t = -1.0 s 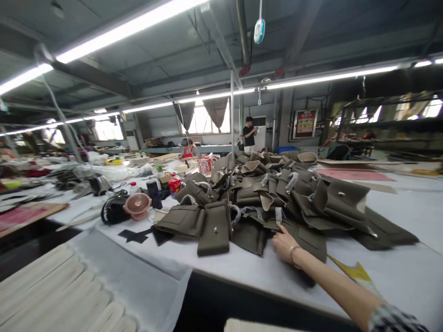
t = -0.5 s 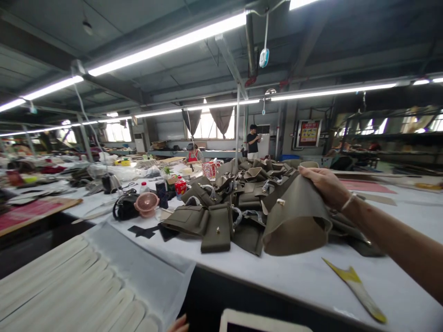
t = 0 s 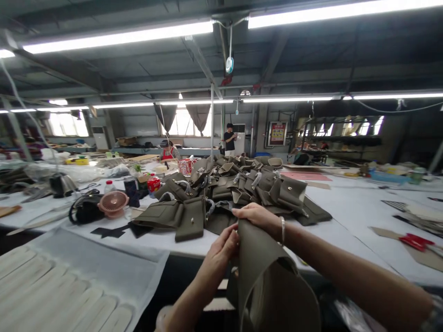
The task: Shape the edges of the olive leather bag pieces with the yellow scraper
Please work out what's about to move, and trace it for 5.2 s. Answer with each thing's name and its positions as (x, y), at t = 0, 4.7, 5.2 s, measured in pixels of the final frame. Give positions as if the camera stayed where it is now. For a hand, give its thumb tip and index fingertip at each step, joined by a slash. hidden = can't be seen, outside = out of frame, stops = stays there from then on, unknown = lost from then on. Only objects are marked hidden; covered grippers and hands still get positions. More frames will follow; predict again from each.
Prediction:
olive leather bag body: (270, 279) hidden (227, 289)

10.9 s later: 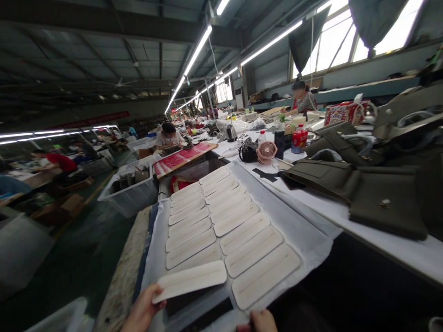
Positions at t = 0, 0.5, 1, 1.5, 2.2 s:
cream oblong base panel with olive flap: (190, 282) (229, 283) (334, 284) hidden outside
right hand: (248, 314)/(248, 310) (244, 305)/(244, 313) outside unknown

